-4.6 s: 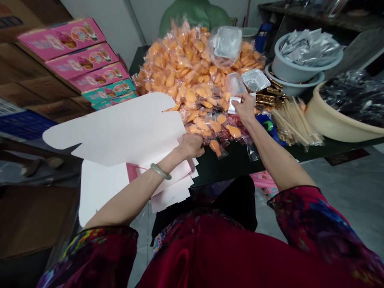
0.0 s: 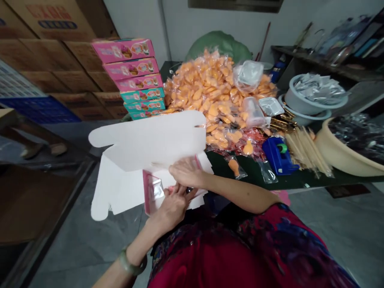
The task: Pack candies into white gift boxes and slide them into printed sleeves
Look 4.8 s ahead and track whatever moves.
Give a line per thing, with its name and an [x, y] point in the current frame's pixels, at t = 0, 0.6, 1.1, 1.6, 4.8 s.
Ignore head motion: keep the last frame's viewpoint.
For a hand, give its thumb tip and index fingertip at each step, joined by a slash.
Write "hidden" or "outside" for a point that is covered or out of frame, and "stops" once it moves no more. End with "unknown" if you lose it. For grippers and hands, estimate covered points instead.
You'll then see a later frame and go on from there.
small red packet: [170, 190] hidden hidden [184, 170] [184, 170]
dark round wrapped candy: [188, 185] [191, 180] [191, 177] [193, 176] hidden
wrapped wooden stick: [165, 166] [181, 159] stops
foil tray: [271, 106] [271, 106] [269, 106] [294, 81] hidden
left hand: [179, 204]/[198, 188] [187, 188]/[197, 183] [192, 189]/[198, 179] [173, 169]/[171, 157] unknown
right hand: [170, 178]/[172, 176] [260, 106]/[260, 105] [267, 115]/[268, 114] [286, 95]/[283, 93] [273, 260]/[273, 260]

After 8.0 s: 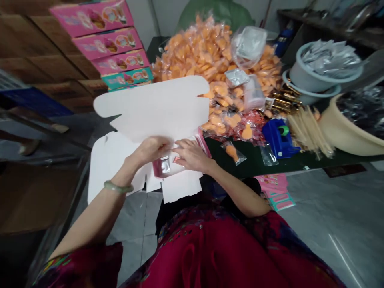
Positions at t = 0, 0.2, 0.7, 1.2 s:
wrapped orange drumstick candy: [232, 151] [242, 144] [262, 130] [254, 123]
left hand: [167, 147]/[169, 150] [160, 148]/[159, 145] [160, 148]/[148, 140] [160, 150]/[148, 144]
right hand: [177, 160]/[174, 154] [217, 151]/[218, 140] [253, 131]/[264, 123] [247, 123]/[259, 105]

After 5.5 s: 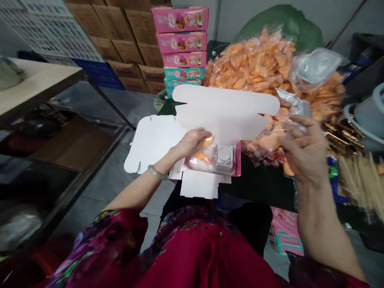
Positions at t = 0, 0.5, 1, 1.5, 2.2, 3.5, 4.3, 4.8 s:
pink gift box with white interior: [215, 146] [213, 142] [216, 145] [219, 147] [212, 148] [218, 148] [218, 143] [213, 160]
foil tray: [225, 158] [225, 158] [225, 158] [225, 158] [225, 158] [225, 158] [225, 158] [223, 169]
wrapped orange drumstick candy: [201, 157] [204, 161] [206, 166] [204, 164] [204, 164] [204, 164] [204, 164] [201, 166]
wrapped orange candy: [208, 140] [201, 146] [202, 150] [204, 150] [204, 150] [204, 150] [204, 150] hidden
gold sachet: hidden hidden hidden hidden hidden [361, 126] [206, 144] hidden
left hand: [204, 142]/[211, 142] [188, 145]/[191, 143] [203, 176]/[203, 166] [196, 158]/[194, 143] [184, 134]/[179, 140] [186, 132]/[180, 139] [187, 130]/[178, 135] [196, 156]/[193, 140]
right hand: [275, 136]/[288, 121] [211, 142]/[216, 141] [207, 159]/[208, 157] [254, 145]/[252, 133] [244, 149]/[247, 134] [332, 134]/[340, 134] [260, 133]/[265, 119] [236, 163]/[236, 149]

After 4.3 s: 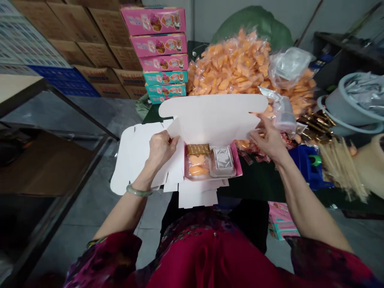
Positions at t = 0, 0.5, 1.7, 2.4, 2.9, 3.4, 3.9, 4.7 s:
pink gift box with white interior: [211, 148] [208, 166] [201, 151] [202, 153] [201, 153] [204, 152] [204, 152] [206, 155]
foil tray: [222, 160] [220, 174] hidden hidden hidden hidden hidden hidden
left hand: [177, 138]/[168, 144] [190, 164]/[185, 148] [174, 143]/[173, 148] [175, 144]/[172, 149] [164, 141]/[168, 137] [169, 135]/[177, 138] [166, 137]/[177, 141] [195, 150]/[196, 142]
right hand: [250, 133]/[252, 119] [231, 166]/[229, 152] [245, 133]/[241, 136] [240, 138]/[236, 137] [226, 156]/[233, 145] [225, 155]/[233, 146] [225, 155]/[235, 146] [227, 152]/[221, 140]

